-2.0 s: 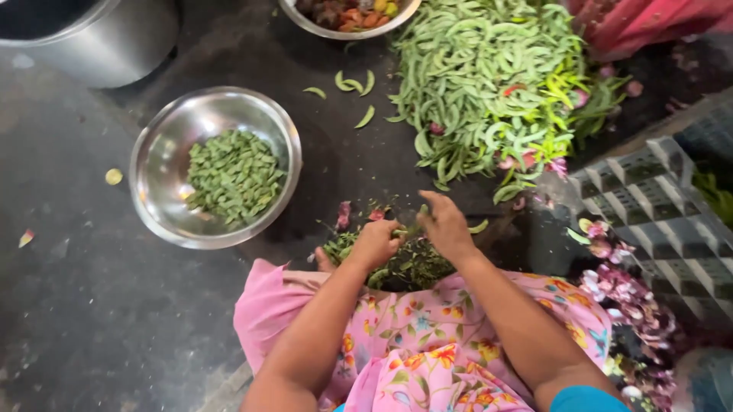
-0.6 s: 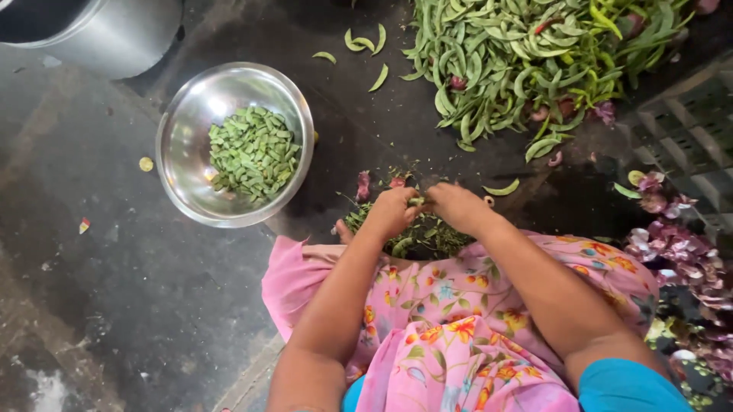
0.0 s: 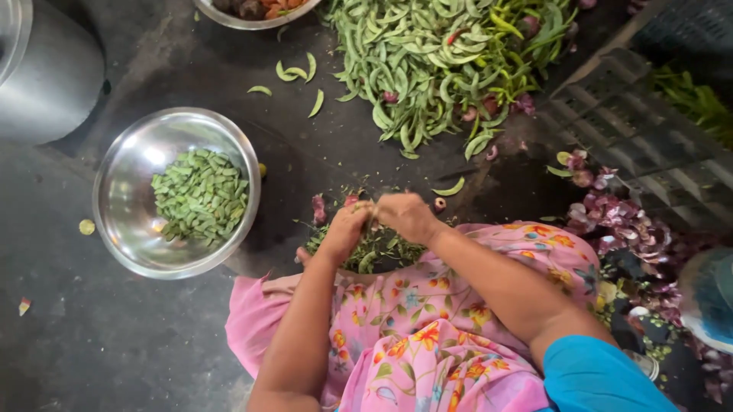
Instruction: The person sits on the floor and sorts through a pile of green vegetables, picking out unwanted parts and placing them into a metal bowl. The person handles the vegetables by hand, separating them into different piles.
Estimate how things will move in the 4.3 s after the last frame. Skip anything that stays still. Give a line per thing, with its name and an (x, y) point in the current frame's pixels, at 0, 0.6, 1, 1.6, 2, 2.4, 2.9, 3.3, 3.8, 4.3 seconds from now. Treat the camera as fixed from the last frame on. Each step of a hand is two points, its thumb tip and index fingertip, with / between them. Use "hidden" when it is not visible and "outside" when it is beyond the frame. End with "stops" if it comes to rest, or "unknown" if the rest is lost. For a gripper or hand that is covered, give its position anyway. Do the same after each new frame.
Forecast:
green bean pod: (369, 207) hidden hidden (366, 211) (369, 216) (398, 190) (243, 159) hidden hidden hidden
green bean pod: hidden hidden hidden hidden hidden hidden hidden (346, 173) (364, 204) hidden
left hand: (369, 215)/(378, 220) (347, 229)/(362, 217) (339, 203)/(342, 199) (368, 216)/(365, 216) (373, 220)/(367, 220) (370, 192)/(373, 188) (328, 167)/(340, 173) (351, 174)/(353, 172) (343, 182)/(350, 193) (356, 192)/(361, 193)
right hand: (380, 215)/(383, 214) (363, 213)/(369, 208) (349, 248)/(361, 232) (374, 216)/(377, 208) (374, 224)/(376, 219) (387, 170)/(381, 178) (253, 136)/(244, 115) (363, 184)/(362, 173) (379, 204)/(379, 204) (368, 201)/(365, 193)

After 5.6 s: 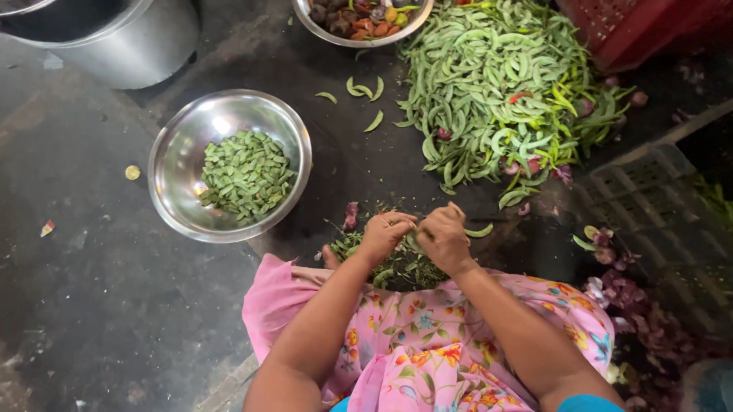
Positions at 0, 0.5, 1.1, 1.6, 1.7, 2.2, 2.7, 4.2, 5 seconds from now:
green bean pod: (417, 228) (432, 210) hidden hidden hidden hidden hidden hidden hidden
left hand: (408, 227)/(413, 226) (407, 218)/(406, 214) (404, 234)/(404, 231) (398, 247)/(398, 251) (398, 247)/(400, 248) (416, 237)/(427, 233) (405, 253)/(411, 248) (404, 256)/(405, 252) (392, 234)/(402, 245)
right hand: (423, 228)/(426, 228) (441, 206)/(438, 209) (408, 240)/(404, 233) (411, 253)/(413, 252) (410, 256)/(415, 254) (446, 234)/(440, 237) (407, 265)/(413, 257) (412, 266)/(414, 258) (388, 271)/(391, 260)

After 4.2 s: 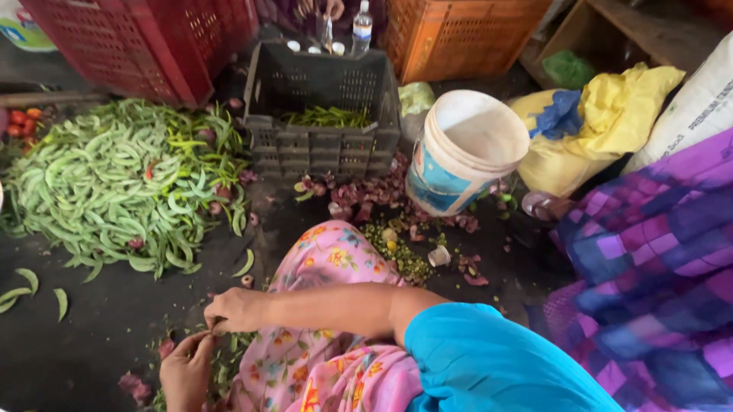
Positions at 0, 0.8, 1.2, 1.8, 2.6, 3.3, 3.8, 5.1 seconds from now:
left hand: (209, 336)/(209, 333) (178, 338)/(201, 332) (190, 340)/(214, 339) (211, 339)/(216, 343) (177, 334)/(184, 328) (204, 325)/(207, 324) (206, 330)/(212, 329) (206, 309)/(202, 305)
right hand: (213, 334)/(210, 328) (204, 361)/(201, 352) (209, 355)/(197, 349) (216, 328)/(217, 325) (215, 261)/(217, 266) (206, 313)/(204, 311) (218, 329)/(219, 321) (224, 305)/(227, 296)

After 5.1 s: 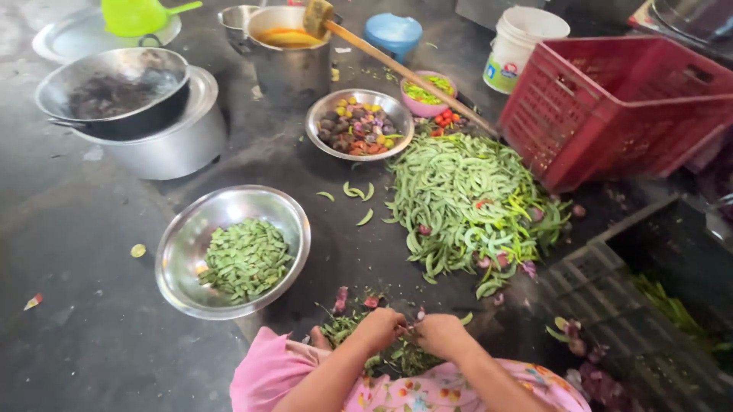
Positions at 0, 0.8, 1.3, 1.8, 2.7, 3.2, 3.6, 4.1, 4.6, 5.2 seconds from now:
green bean pod: hidden hidden (433, 294) (411, 298) (406, 308) (403, 313) (402, 312) (401, 310) hidden hidden
left hand: (407, 332)/(407, 326) (406, 296)/(408, 304) (389, 304)/(388, 300) (403, 309)/(405, 309) (396, 315)/(394, 316) (402, 318)/(402, 315) (402, 321)/(402, 319) (405, 307)/(406, 299) (392, 335)/(395, 333) (380, 326)/(382, 333)
right hand: (414, 341)/(422, 338) (404, 314)/(410, 318) (445, 281)/(443, 288) (420, 296)/(419, 292) (411, 309)/(414, 311) (406, 309)/(406, 313) (401, 327)/(406, 325) (412, 309)/(406, 304) (388, 342)/(388, 335) (388, 337)/(394, 334)

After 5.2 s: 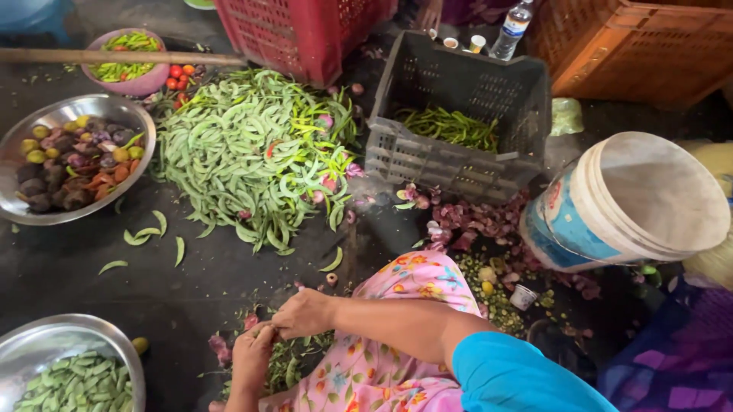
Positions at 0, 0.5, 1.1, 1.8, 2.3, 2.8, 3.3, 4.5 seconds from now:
left hand: (270, 327)/(279, 329) (286, 315)/(281, 305) (281, 306)/(288, 305) (283, 322)/(281, 319) (270, 326)/(282, 311) (268, 314)/(274, 296) (265, 317)/(273, 306) (271, 317)/(274, 316)
right hand: (280, 335)/(284, 326) (287, 292)/(287, 306) (292, 307)/(293, 310) (144, 323)/(120, 282) (367, 181)/(367, 171) (284, 320)/(280, 307) (285, 293)/(287, 284) (282, 314)/(286, 311)

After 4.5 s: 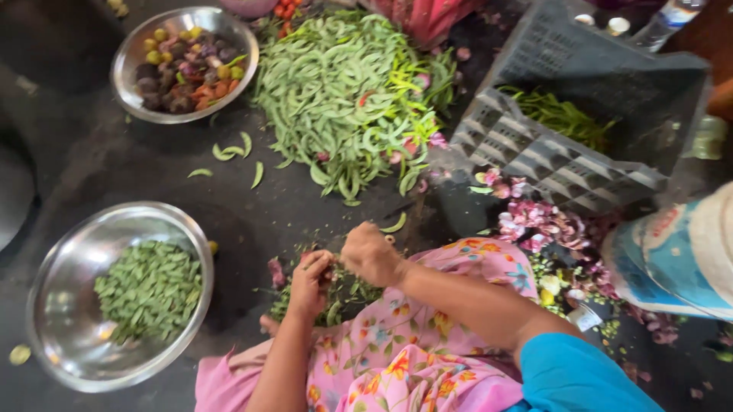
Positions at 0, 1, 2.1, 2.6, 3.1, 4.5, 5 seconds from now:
small paper cup of tea: hidden hidden hidden hidden (567, 18) (443, 185) (443, 185)
right hand: (344, 259)/(348, 258) (362, 232)/(360, 216) unknown

